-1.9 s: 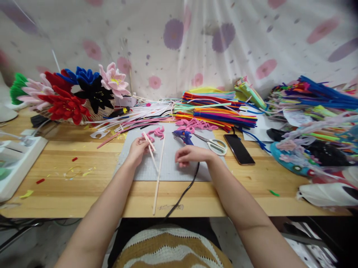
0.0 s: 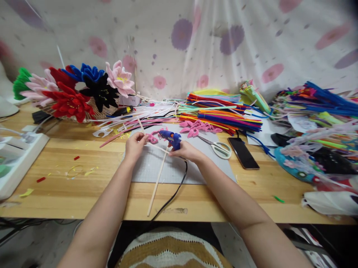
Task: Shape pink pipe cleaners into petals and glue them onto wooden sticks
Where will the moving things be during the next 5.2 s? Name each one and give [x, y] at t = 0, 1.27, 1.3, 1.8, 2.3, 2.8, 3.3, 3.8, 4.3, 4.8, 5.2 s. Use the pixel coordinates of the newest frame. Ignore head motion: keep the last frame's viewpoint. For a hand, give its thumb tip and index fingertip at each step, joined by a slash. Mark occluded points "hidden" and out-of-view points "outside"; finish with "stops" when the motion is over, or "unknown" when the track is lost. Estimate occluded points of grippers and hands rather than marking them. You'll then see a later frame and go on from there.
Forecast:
pale pink pipe cleaner: [145, 141] [161, 132] [161, 132] [162, 134] [162, 134] [162, 135] [162, 134] [162, 134] [161, 133] [155, 128] [156, 125]
blue hot glue gun: [172, 138] [181, 134] [181, 134] [181, 135] [181, 135] [181, 136] [180, 137] [179, 138] [181, 137] [182, 132] [181, 129]
left hand: [149, 135]/[147, 138] [156, 143]/[156, 146] [156, 144]/[156, 146] stops
right hand: [169, 155]/[167, 146] [177, 138]/[179, 144] [176, 138]/[179, 145] [176, 139]/[180, 145] [176, 139]/[180, 145] [176, 140]/[181, 146] [175, 142]/[180, 147] [174, 143]/[179, 148] [177, 142]/[179, 147] [176, 136]/[177, 141] [175, 132]/[176, 138]

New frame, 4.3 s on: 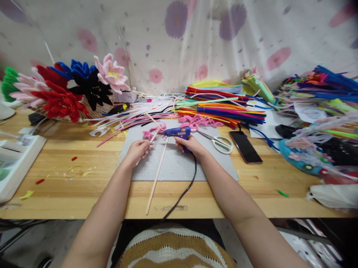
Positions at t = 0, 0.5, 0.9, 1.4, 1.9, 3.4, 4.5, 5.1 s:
pale pink pipe cleaner: [158, 130] [151, 125] [153, 122] [157, 126] [157, 128] [158, 127] [158, 126] [159, 120]
blue hot glue gun: [179, 133] [180, 129] [179, 124] [178, 129] [177, 130] [174, 134] [184, 127] [185, 127]
left hand: [153, 142]/[154, 144] [152, 134]/[154, 135] [154, 130]/[152, 131] [156, 135]/[154, 137] [156, 136]/[154, 137] [156, 137]/[153, 137] [156, 136]/[154, 138] [153, 135]/[154, 135]
right hand: [175, 138]/[177, 144] [174, 132]/[175, 138] [173, 129]/[174, 134] [172, 134]/[176, 138] [172, 134]/[176, 139] [169, 140]/[175, 145] [180, 131]/[183, 131] [161, 107]/[168, 116]

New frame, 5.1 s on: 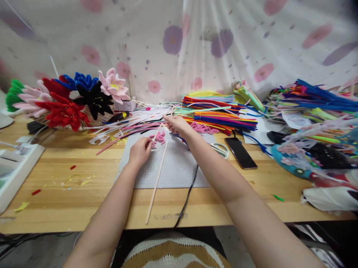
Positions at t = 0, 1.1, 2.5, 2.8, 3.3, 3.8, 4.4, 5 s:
pale pink pipe cleaner: [159, 128] [158, 142] [155, 145] [155, 146] [157, 148] [156, 148] [144, 149] [144, 148]
right hand: [161, 116]/[167, 124] [160, 132]/[162, 135] [154, 134]/[158, 135] [153, 134]/[157, 135] [153, 134]/[158, 135] [157, 128]/[157, 132] [148, 119]/[153, 126] [146, 127]/[150, 129]

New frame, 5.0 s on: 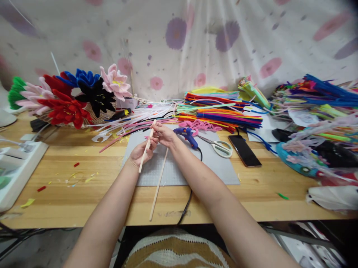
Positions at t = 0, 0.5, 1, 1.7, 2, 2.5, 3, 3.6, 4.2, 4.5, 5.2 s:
pale pink pipe cleaner: [147, 146] [152, 145] [150, 138] [151, 138] [150, 138] [146, 137] [148, 137] [160, 143] [159, 142] [161, 144] [156, 143]
blue hot glue gun: [186, 134] [186, 134] [186, 134] [186, 134] [186, 134] [186, 134] [186, 133] [189, 130] [172, 132] [174, 130] [185, 139]
left hand: [151, 139]/[152, 135] [153, 140]/[156, 138] [152, 135]/[152, 137] [158, 139]/[157, 139] [159, 140]/[157, 140] [154, 138]/[148, 136] [156, 138]/[151, 137] [163, 139]/[160, 133] [161, 140]/[158, 135] [161, 141]/[160, 136] [157, 138]/[157, 134]
right hand: [149, 124]/[153, 127] [150, 120]/[154, 127] [149, 140]/[154, 143] [160, 142]/[162, 145] [162, 141]/[163, 145] [184, 149]/[185, 152] [184, 139]/[186, 137] [180, 139]/[180, 136] [160, 142]/[166, 140] [162, 141]/[167, 137] [182, 142]/[183, 148]

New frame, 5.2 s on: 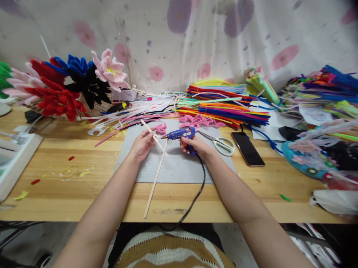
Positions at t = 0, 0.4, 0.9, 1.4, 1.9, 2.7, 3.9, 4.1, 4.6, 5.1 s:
pale pink pipe cleaner: [154, 138] [155, 138] [155, 138] [155, 138] [156, 139] [157, 139] [152, 133] stops
left hand: [154, 133]/[155, 128] [156, 133]/[156, 130] [155, 133]/[156, 131] [155, 134]/[157, 130] [156, 134]/[158, 131] [157, 135]/[158, 131] [158, 132]/[155, 135] [157, 132]/[154, 135] [158, 132]/[156, 132] [161, 136]/[159, 136]
right hand: [181, 138]/[182, 144] [178, 138]/[181, 145] [178, 139]/[181, 146] [178, 139]/[182, 146] [178, 138]/[181, 146] [176, 138]/[179, 145] [158, 146]/[159, 137] [158, 142]/[158, 139] [161, 138]/[160, 140] [159, 139]/[161, 142]

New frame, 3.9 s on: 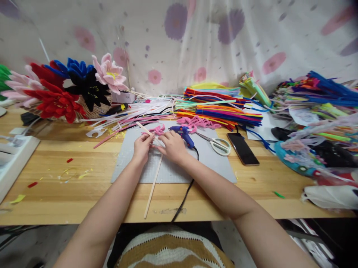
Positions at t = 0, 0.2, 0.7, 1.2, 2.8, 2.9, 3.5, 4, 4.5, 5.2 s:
pale pink pipe cleaner: [151, 135] [150, 135] [149, 133] [150, 132] [146, 146] [156, 146] [156, 150] [135, 149] [135, 152] [130, 150]
pale pink pipe cleaner: [156, 177] [156, 177] [156, 177] [156, 177] [156, 177] [156, 177] [156, 177] [156, 178] [143, 160] [139, 162]
right hand: [157, 147]/[158, 138] [157, 143]/[157, 140] [160, 139]/[159, 141] [158, 140]/[160, 143] [161, 144]/[160, 146] [161, 144]/[160, 145] [157, 148]/[158, 149] [165, 147]/[160, 144] [162, 151]/[159, 152] [162, 150]/[156, 149]

